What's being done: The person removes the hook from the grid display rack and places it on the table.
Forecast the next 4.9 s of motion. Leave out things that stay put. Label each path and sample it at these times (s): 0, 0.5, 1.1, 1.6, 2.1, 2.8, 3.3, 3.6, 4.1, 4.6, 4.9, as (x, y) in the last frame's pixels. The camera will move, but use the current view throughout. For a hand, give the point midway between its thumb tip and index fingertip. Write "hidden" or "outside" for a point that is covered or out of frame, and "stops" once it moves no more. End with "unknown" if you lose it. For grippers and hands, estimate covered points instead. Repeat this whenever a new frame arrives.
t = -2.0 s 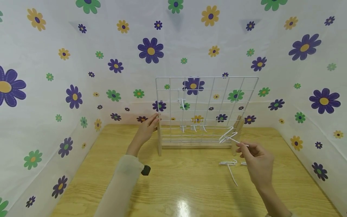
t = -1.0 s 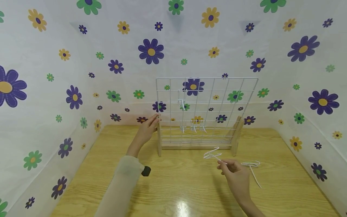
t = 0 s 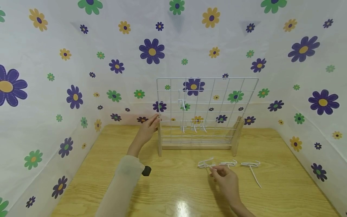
right hand: (211, 167) (210, 170) (209, 174) (207, 178) (207, 179) (207, 181) (208, 168) (205, 151) (197, 125) (189, 113) (184, 110)

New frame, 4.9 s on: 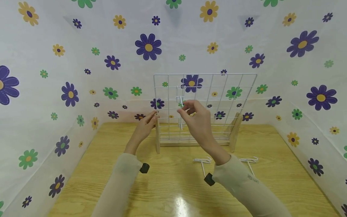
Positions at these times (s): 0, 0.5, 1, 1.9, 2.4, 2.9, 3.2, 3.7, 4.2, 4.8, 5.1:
white wire hook: (182, 100) (184, 98) (186, 94) (194, 98) (198, 107) (201, 122) (200, 132) (196, 142) (189, 149) (182, 155) (182, 158)
right hand: (182, 107) (186, 101) (194, 98) (204, 105) (208, 115) (209, 130) (207, 139) (202, 149) (194, 157) (187, 161) (186, 163)

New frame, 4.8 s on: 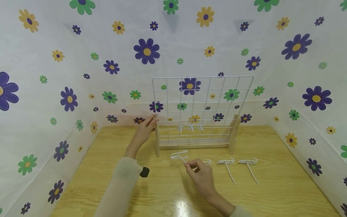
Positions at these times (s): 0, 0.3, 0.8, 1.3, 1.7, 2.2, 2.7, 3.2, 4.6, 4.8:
white wire hook: (182, 158) (181, 160) (181, 164) (180, 166) (180, 167) stops
right hand: (186, 164) (185, 165) (185, 168) (183, 172) (183, 176) (183, 182) (184, 184) (182, 186) (196, 152) (201, 143)

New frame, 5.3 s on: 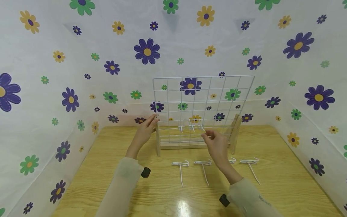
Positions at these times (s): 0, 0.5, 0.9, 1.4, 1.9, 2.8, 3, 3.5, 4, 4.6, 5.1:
short white wire hook: (202, 127) (203, 126) (204, 125) (205, 123) (209, 121) (225, 125) (230, 127) (243, 136) (247, 145) (249, 156) (248, 165)
right hand: (203, 132) (204, 128) (206, 126) (207, 123) (212, 122) (229, 128) (234, 131) (246, 140) (250, 149) (251, 159) (249, 166)

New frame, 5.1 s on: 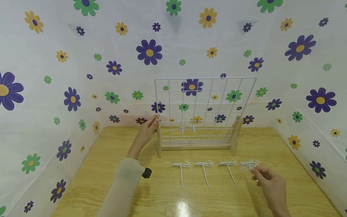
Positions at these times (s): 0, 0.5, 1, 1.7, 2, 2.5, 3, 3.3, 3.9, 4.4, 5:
short white wire hook: (248, 166) (247, 173) (245, 175) stops
right hand: (250, 168) (248, 172) (246, 174) (249, 178) (249, 181) (248, 185) (249, 186) (248, 186) (249, 183) (243, 170) (230, 153)

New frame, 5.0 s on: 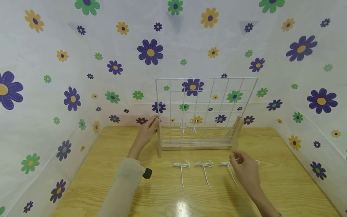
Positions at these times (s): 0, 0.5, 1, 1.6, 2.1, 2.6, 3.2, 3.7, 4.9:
short white wire hook: (195, 129) (195, 129) (195, 129) (195, 129) (195, 128) (195, 126) (197, 125) (204, 126) (229, 138)
right hand: (231, 154) (218, 144) (206, 139) (197, 134) (195, 131) (196, 127) (200, 125) (207, 127) (232, 141)

